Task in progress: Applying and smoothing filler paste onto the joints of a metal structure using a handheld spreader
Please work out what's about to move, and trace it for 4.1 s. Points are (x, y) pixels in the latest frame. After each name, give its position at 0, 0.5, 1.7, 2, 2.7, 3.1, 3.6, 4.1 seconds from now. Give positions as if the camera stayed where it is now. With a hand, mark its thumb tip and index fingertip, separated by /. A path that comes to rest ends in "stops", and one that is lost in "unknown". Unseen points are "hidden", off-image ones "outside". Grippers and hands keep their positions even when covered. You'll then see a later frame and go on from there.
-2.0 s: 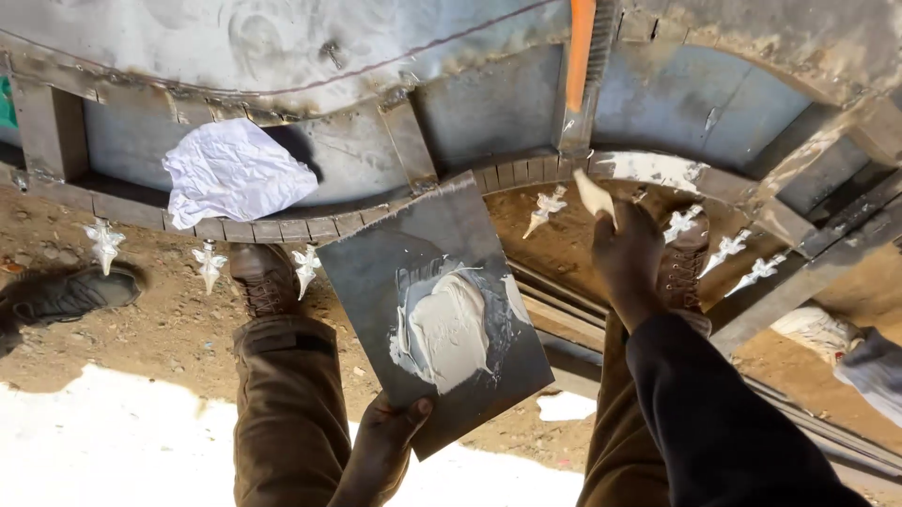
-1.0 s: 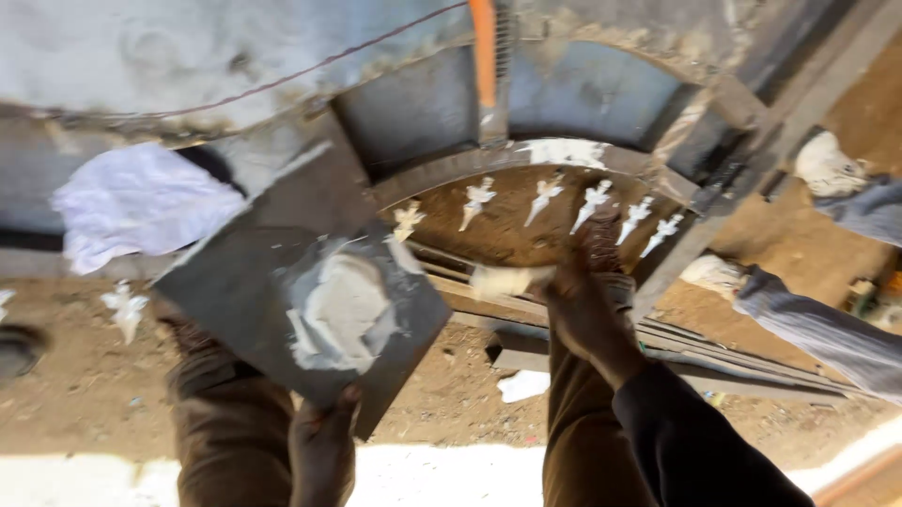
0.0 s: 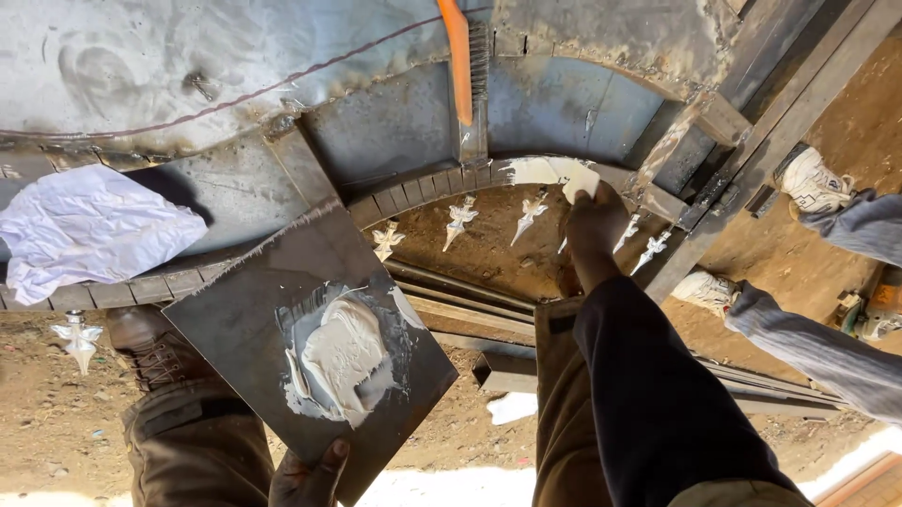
dark metal plate with filler paste: (313, 349) (305, 361) (318, 357) (326, 356) (315, 366) (320, 359) (334, 367) (333, 362)
small white spreader: (581, 184) (487, 166) (503, 201) (509, 198) (581, 187) (555, 195) (565, 183) (511, 205)
left hand: (344, 441)/(330, 422) (333, 450)/(324, 431) (340, 444)/(330, 426) (351, 444)/(346, 433) (338, 453)/(332, 439) (318, 443)/(326, 433) (354, 456)/(340, 436) (349, 453)/(345, 437)
right hand: (583, 195)/(584, 207) (485, 194)/(487, 184) (507, 221)/(511, 219) (518, 217)/(520, 218) (570, 204)/(576, 178) (567, 212)/(566, 224) (565, 201)/(563, 174) (523, 218)/(521, 209)

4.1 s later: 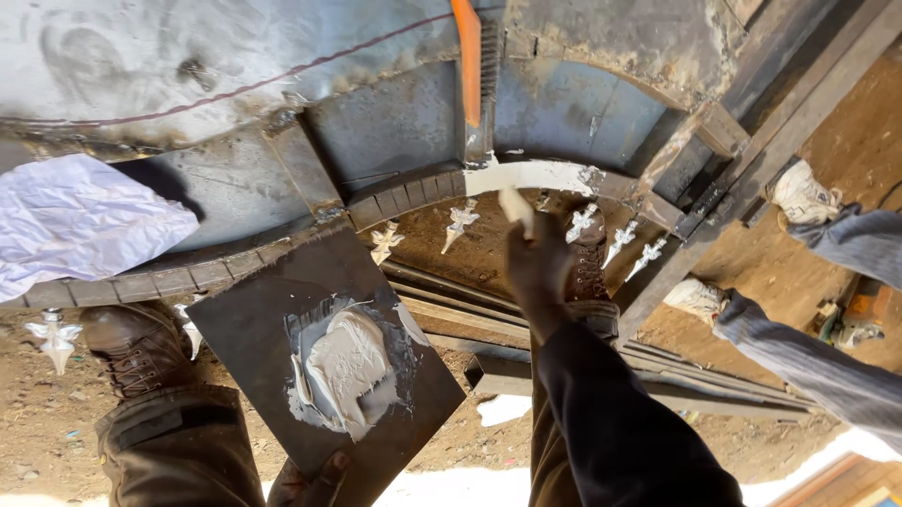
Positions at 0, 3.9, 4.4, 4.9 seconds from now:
small white spreader: (516, 207) (601, 174) (589, 164) (533, 174)
left hand: (342, 458)/(338, 441) (318, 462)/(313, 429) (350, 455)/(334, 439) (343, 458)/(334, 437)
right hand: (527, 220)/(526, 211) (613, 192)/(614, 190) (603, 170)/(597, 156) (534, 205)/(535, 182)

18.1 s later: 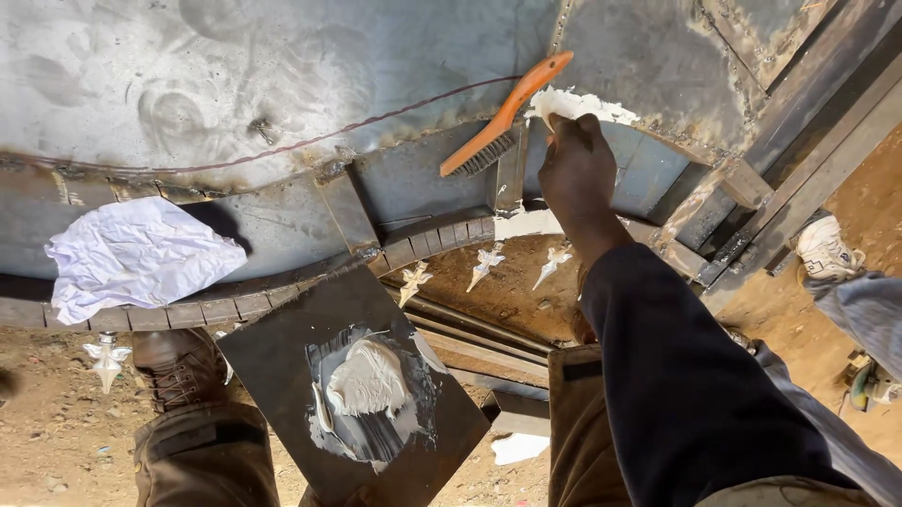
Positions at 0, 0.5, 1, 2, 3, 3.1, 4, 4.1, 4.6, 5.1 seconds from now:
dark metal plate with filler paste: hidden hidden (355, 388) (351, 399) (283, 401) (280, 398) (287, 397) (292, 397) (294, 403) (298, 406)
small white spreader: (547, 114) (483, 132) (687, 120) (385, 414) (412, 252) (396, 258) (419, 241) (410, 249) (475, 227) (491, 257)
orange-handled wire brush: (500, 124) (515, 105) (475, 18) (428, 67) stops
right hand: (559, 134)/(558, 116) (502, 145)/(506, 136) (654, 164)/(630, 116) (411, 422)/(402, 423) (415, 280)/(407, 252) (397, 295)/(386, 268) (437, 273)/(423, 249) (432, 282)/(412, 258) (481, 253)/(480, 226) (498, 273)/(501, 289)

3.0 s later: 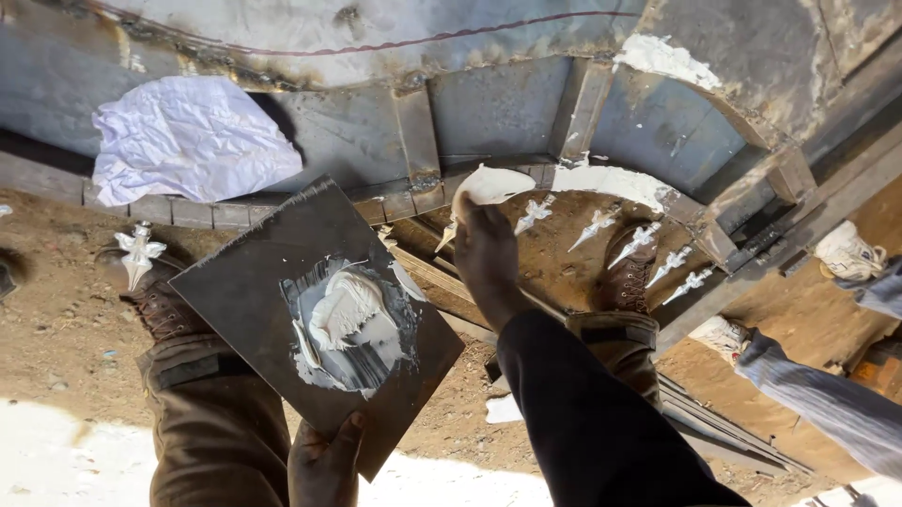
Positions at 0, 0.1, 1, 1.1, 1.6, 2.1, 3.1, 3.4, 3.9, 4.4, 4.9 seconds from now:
small white spreader: (468, 194) (451, 197) (477, 185) (466, 191) (539, 178) (547, 211) (453, 202) (541, 148) (459, 167) (468, 183) (486, 212)
right hand: (465, 224)/(464, 193) (446, 236)/(440, 206) (490, 220)/(480, 193) (482, 228)/(467, 200) (539, 205)/(545, 176) (552, 228)/(551, 245) (450, 240)/(453, 210) (560, 164)/(559, 167) (470, 172)/(470, 152) (479, 221)/(475, 191) (501, 228)/(501, 229)

